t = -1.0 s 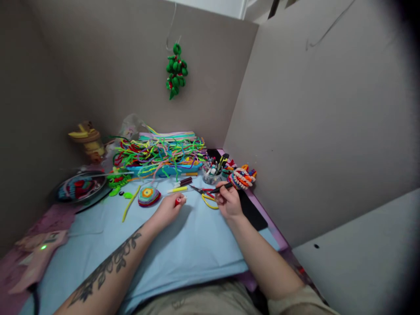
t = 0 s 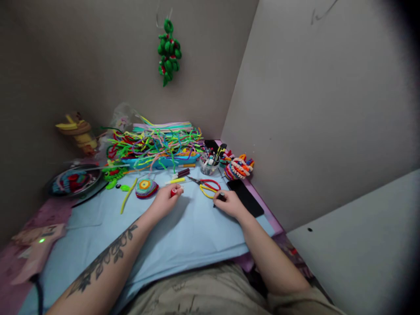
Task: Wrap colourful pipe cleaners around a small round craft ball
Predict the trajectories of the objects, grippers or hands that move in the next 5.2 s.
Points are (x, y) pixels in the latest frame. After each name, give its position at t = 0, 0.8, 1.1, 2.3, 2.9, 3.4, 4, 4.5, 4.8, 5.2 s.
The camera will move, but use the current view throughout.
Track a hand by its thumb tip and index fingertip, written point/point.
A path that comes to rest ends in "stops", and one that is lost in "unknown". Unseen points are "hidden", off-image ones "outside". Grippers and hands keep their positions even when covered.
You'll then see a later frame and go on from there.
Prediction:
red marker: (173, 192) (177, 196) (179, 198) (163, 187) (164, 186) (169, 194) (165, 189) (164, 189) (167, 191) (170, 193)
black marker: (219, 199) (204, 188) (200, 191) (184, 190) (170, 203) (168, 215) (169, 209) (169, 209) (169, 211) (171, 213)
teal marker: hidden hidden hidden hidden (192, 168) (211, 169) (209, 197) (214, 193) (217, 193) (229, 185)
left hand: (181, 189)/(181, 194) (188, 195)/(188, 197) (188, 197)/(188, 197) (174, 182)/(175, 184) (176, 181)/(177, 180) (182, 191)/(177, 201) (179, 185)/(175, 195) (177, 184)/(175, 193) (181, 188)/(181, 194) (184, 191)/(185, 196)
right hand: (216, 201)/(215, 203) (199, 190)/(202, 187) (195, 194)/(197, 191) (207, 157)/(211, 155) (199, 160)/(201, 165) (204, 169)/(203, 173) (204, 201)/(206, 198) (210, 196)/(211, 196) (212, 198)/(213, 199) (220, 188)/(221, 188)

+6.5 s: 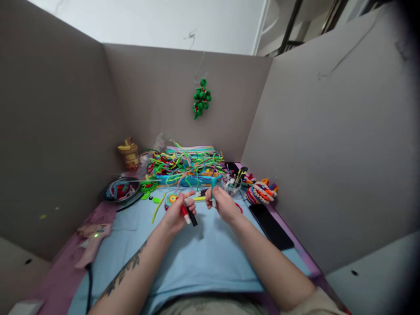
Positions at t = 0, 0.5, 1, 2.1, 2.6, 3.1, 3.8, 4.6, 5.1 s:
red marker: (185, 213) (166, 219) (168, 226) (52, 33) hidden hidden hidden hidden hidden
black marker: (192, 217) (178, 221) (186, 224) (50, 10) outside hidden hidden hidden hidden
teal marker: (213, 186) (178, 221) (170, 219) (47, 21) hidden hidden hidden hidden hidden
left hand: (186, 191)/(194, 192) (174, 210)/(174, 205) (178, 217)/(183, 208) (169, 191)/(167, 192) unknown
right hand: (214, 185)/(208, 197) (181, 226)/(175, 217) (183, 234)/(180, 211) (64, 21)/(59, 22) outside (18, 36)/outside (203, 199)/(200, 194) (208, 186)/(205, 186) (208, 188)/(207, 188)

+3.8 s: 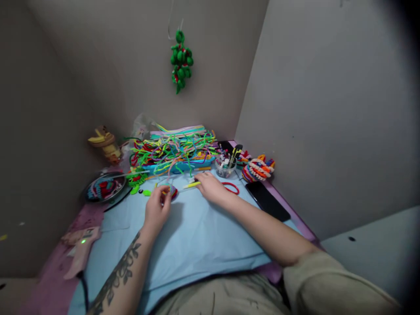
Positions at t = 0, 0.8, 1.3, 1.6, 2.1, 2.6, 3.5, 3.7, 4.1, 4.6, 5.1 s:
pair of dark purple sticks: (198, 177) (198, 177) (198, 177) (198, 180) (203, 179) (202, 164) (222, 149) hidden hidden hidden hidden
slim yellow craft tool: (193, 185) (193, 185) hidden hidden hidden (196, 188) (221, 153) (220, 154) stops
small orange stick: hidden hidden hidden (198, 163) (229, 158) hidden hidden hidden hidden hidden hidden
left hand: (172, 195)/(169, 189) (183, 196)/(186, 192) (196, 184)/(198, 181) (199, 183)/(196, 179) (200, 184)/(198, 182) (205, 168)/(203, 172) (218, 137)/(222, 139) (223, 149)/(227, 152) (223, 146)/(227, 142) (181, 159)/(184, 160) (169, 176)/(170, 175)
right hand: (196, 187)/(193, 182) (201, 171)/(198, 171) (202, 173)/(200, 173) (204, 164)/(200, 160) (228, 159)/(225, 152) (226, 163)/(226, 153) (230, 156)/(227, 157) (235, 158)/(230, 156) (230, 166)/(228, 160) (218, 165)/(219, 162) (229, 148)/(229, 150)

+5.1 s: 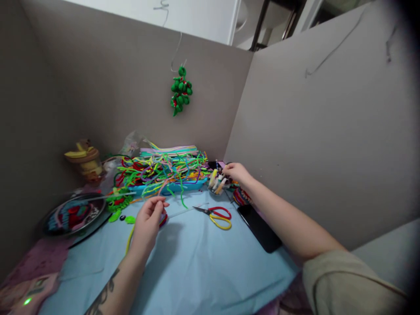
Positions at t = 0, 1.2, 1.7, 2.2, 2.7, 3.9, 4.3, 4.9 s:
slim yellow craft tool: (213, 178) (267, 109) (293, 69) (307, 96) hidden hidden hidden hidden
clear plastic tub of pens and tools: (218, 182) (263, 120) (284, 71) (291, 99) (297, 117) stops
round multicoloured pipe cleaner ball: (162, 218) (162, 218) (162, 218) (162, 218) (162, 218) (162, 218) (157, 222) (176, 218)
left hand: (164, 201)/(164, 199) (283, 122)/(248, 92) (291, 83)/(276, 40) (299, 113)/(282, 74) (280, 142)/(263, 109) (139, 211)/(136, 209) (162, 229)/(155, 201) (178, 226)/(173, 202)
right hand: (223, 171)/(223, 173) (285, 91)/(280, 93) (292, 138)/(287, 137) (295, 147)/(292, 146) (285, 152)/(282, 151) (184, 216)/(184, 221) (186, 215)/(183, 215) (184, 217)/(183, 217)

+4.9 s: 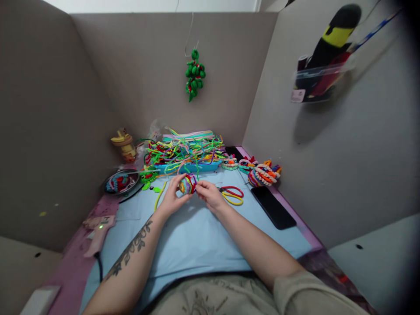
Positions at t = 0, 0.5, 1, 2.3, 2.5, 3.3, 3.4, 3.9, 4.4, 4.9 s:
round multicoloured pipe cleaner ball: (188, 185) (188, 184) (189, 188) (168, 178) (165, 177) (195, 189) (192, 189) (193, 187) (196, 192) (196, 198)
left hand: (191, 194)/(187, 175) (192, 192)/(187, 175) (187, 189)/(189, 185) (161, 175)/(160, 178) (157, 173)/(156, 176) (195, 194)/(194, 194) (193, 191)/(192, 191) (196, 192)/(194, 192) (197, 196)/(196, 195) (198, 202)/(197, 201)
right hand: (195, 186)/(195, 188) (195, 186)/(195, 186) (197, 187)/(196, 190) (227, 168)/(225, 164) (236, 173)/(234, 172) (214, 190)/(210, 184) (230, 201)/(223, 195) (240, 213)/(231, 203) (211, 185)/(213, 185) (201, 198)/(202, 200)

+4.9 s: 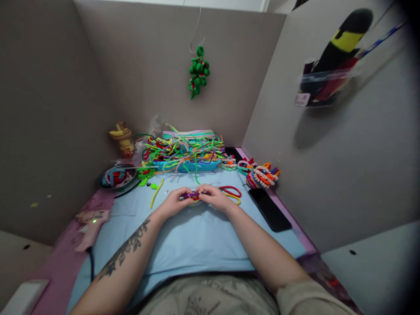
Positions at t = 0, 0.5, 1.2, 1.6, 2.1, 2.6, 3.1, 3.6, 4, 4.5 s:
round multicoloured pipe cleaner ball: (193, 196) (195, 185) (144, 171) (161, 177) (187, 196) stops
green pipe cleaner: hidden hidden hidden hidden hidden (178, 162) (160, 146) (137, 130) (173, 142) (202, 160)
left hand: (195, 200)/(194, 199) (195, 196)/(190, 179) (142, 169)/(142, 167) (168, 181)/(156, 168) (182, 191)/(183, 177) (181, 168)/(183, 169) (154, 147)/(153, 146) (128, 132)/(125, 132) (172, 143)/(172, 142) (195, 176)/(196, 161)
right hand: (199, 196)/(199, 198) (197, 192)/(200, 191) (190, 150)/(189, 148) (185, 149)/(179, 149) (189, 146)/(184, 145) (188, 158)/(180, 156) (181, 152)/(181, 155) (182, 157)/(179, 155) (180, 146)/(173, 138) (212, 157)/(202, 154)

